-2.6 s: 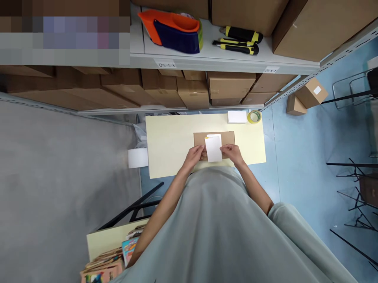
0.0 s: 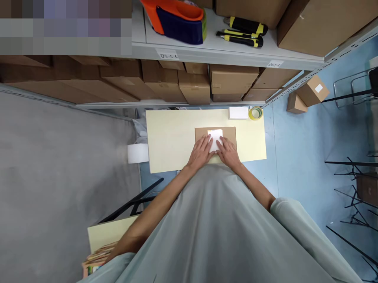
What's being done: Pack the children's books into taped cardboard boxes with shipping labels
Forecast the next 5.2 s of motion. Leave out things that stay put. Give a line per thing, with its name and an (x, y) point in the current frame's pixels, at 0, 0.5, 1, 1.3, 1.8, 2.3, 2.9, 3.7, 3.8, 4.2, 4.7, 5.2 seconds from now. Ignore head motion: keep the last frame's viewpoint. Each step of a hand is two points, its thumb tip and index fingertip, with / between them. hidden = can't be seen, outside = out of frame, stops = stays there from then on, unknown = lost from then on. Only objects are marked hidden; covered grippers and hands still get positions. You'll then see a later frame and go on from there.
white shipping label: (216, 140) (215, 141) (214, 139) (214, 138) (214, 137) (214, 136) (214, 136) (214, 135) (214, 135) (214, 127) (216, 138) (217, 149)
left hand: (213, 151)/(213, 140) (209, 156)/(213, 146) (210, 143)/(212, 131) (207, 152)/(211, 140) (209, 145)/(211, 136) (207, 146)/(211, 136) (209, 143)/(211, 136) (202, 152)/(198, 139) (202, 151)/(193, 139) (199, 146)/(196, 141) (200, 149)/(193, 143) (205, 151)/(195, 142)
right hand: (219, 150)/(217, 142) (220, 155)/(216, 148) (217, 140)/(215, 130) (221, 147)/(217, 141) (220, 142)/(217, 136) (221, 143)/(218, 135) (218, 142)/(217, 134) (226, 152)/(233, 139) (228, 151)/(238, 139) (235, 143)/(235, 138) (232, 147)/(235, 139) (236, 144)/(237, 141)

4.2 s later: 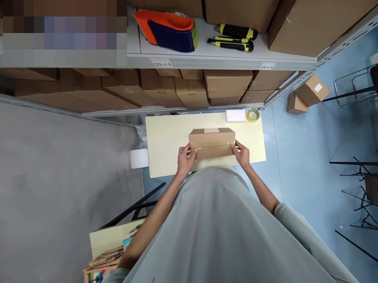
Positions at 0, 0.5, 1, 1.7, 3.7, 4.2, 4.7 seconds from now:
white shipping label: (211, 130) (213, 141) (214, 152) (213, 141) hidden (201, 121) (203, 141)
small taped cardboard box: (212, 143) (212, 147) (215, 146) (214, 141) (233, 138) (203, 131) (202, 139)
left hand: (196, 150)/(194, 145) (197, 152)/(191, 146) (202, 154)/(192, 146) (190, 142)/(191, 144) (216, 140)/(216, 135) (185, 136)/(189, 134) (192, 154)/(192, 147)
right hand: (232, 146)/(232, 141) (229, 150)/(232, 142) (233, 147)/(234, 143) (233, 143)/(233, 140) (248, 135)/(247, 145) (218, 138)/(216, 132) (216, 151)/(217, 151)

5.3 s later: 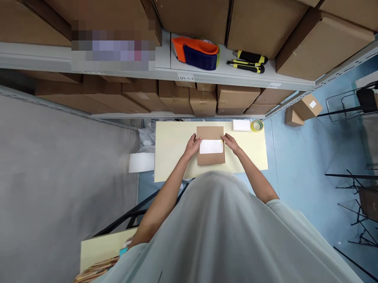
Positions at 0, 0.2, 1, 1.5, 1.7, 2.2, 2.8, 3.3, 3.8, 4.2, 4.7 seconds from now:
white shipping label: (211, 146) (211, 149) hidden hidden hidden (210, 145) (209, 146) hidden hidden hidden (229, 135)
small taped cardboard box: (211, 145) (211, 148) (213, 142) (214, 147) (214, 151) (210, 146) (209, 147) (212, 143) (218, 148) (230, 139) (226, 146)
left hand: (202, 137)/(197, 134) (201, 133)/(198, 131) (199, 148)/(197, 143) (195, 136)/(200, 140) (202, 135)/(205, 141) (200, 157)/(196, 142) (199, 138)/(196, 136) (197, 148)/(196, 144) (190, 144)/(194, 146) (211, 140)/(210, 139) (211, 155)/(205, 142)
right hand: (220, 135)/(220, 136) (221, 133)/(219, 137) (229, 148)/(228, 144) (229, 154)/(229, 142) (231, 143)/(230, 145) (223, 155)/(223, 150) (222, 138)/(220, 143) (226, 147)/(226, 143) (238, 151)/(235, 146) (248, 154)/(246, 151) (247, 151)/(245, 148)

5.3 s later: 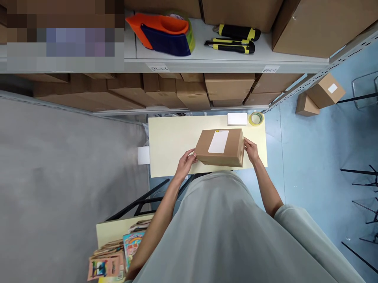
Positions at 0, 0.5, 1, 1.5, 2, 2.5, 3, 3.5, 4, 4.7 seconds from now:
white shipping label: (218, 141) (225, 152) (230, 169) (234, 168) hidden hidden hidden (271, 137) stops
small taped cardboard box: (219, 147) (225, 152) (231, 165) (242, 160) (271, 151) (274, 141) (272, 137) stops
left hand: (196, 153)/(197, 151) (209, 165)/(205, 153) (217, 166)/(217, 162) (234, 160)/(232, 155) (281, 145)/(281, 138) (281, 131)/(283, 130) (277, 133)/(278, 131) (250, 159)/(248, 160) (198, 197)/(198, 195) (135, 277)/(136, 275)
right hand: (244, 141)/(242, 138) (250, 143)/(247, 139) (258, 166)/(256, 160) (275, 172)/(275, 163) (303, 166)/(299, 161) (296, 150)/(296, 148) (285, 149)/(281, 149) (281, 147)/(273, 146) (227, 175)/(224, 168) (115, 261)/(123, 248)

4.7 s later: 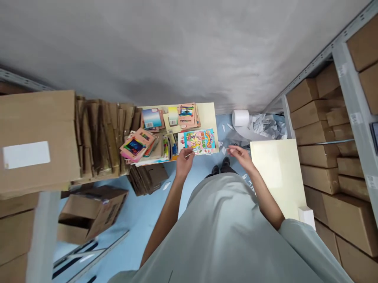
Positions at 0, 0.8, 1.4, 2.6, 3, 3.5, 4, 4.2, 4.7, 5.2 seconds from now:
turquoise children's storybook: (199, 141) (201, 142) (229, 147) (308, 215) (311, 218) (306, 219) (305, 226) (307, 228) (311, 226) (324, 236)
left hand: (193, 152)/(192, 150) (189, 145)/(188, 144) (212, 145)/(210, 141) (318, 214)/(304, 206) (321, 217)/(307, 209) (315, 220)/(303, 212) (308, 225)/(298, 218) (310, 227)/(299, 220) (316, 231)/(305, 224) (322, 242)/(320, 234)
right hand: (229, 151)/(228, 148) (212, 145)/(214, 144) (241, 152)/(239, 153) (319, 238)/(309, 230) (326, 244)/(315, 234) (322, 241)/(310, 234) (321, 250)/(310, 244) (323, 252)/(313, 247) (326, 254)/(322, 246) (342, 260)/(326, 241)

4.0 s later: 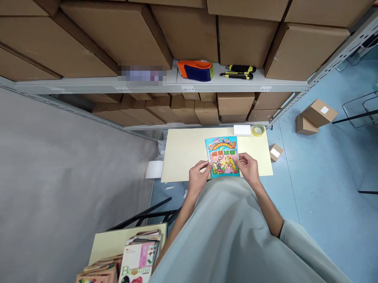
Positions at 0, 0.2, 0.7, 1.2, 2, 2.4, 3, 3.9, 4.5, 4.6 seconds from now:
turquoise children's storybook: (223, 156) (223, 157) (219, 156) (221, 150) (222, 154) (218, 143) (219, 151) (216, 147) (217, 153) (218, 153)
left hand: (214, 163)/(214, 165) (214, 164)/(214, 166) (212, 164)/(212, 166) (217, 165)/(216, 159) (210, 158)/(210, 157) (215, 157)/(216, 153) (205, 155)/(205, 151) (222, 163)/(224, 161) (207, 158)/(207, 156) (208, 158)/(208, 156)
right hand: (232, 158)/(235, 159) (232, 159)/(235, 159) (232, 156)/(234, 151) (227, 155)/(224, 152) (232, 150)/(232, 146) (217, 159)/(218, 148) (229, 151)/(224, 150) (218, 155)/(217, 150) (227, 152)/(224, 150) (227, 151)/(224, 150)

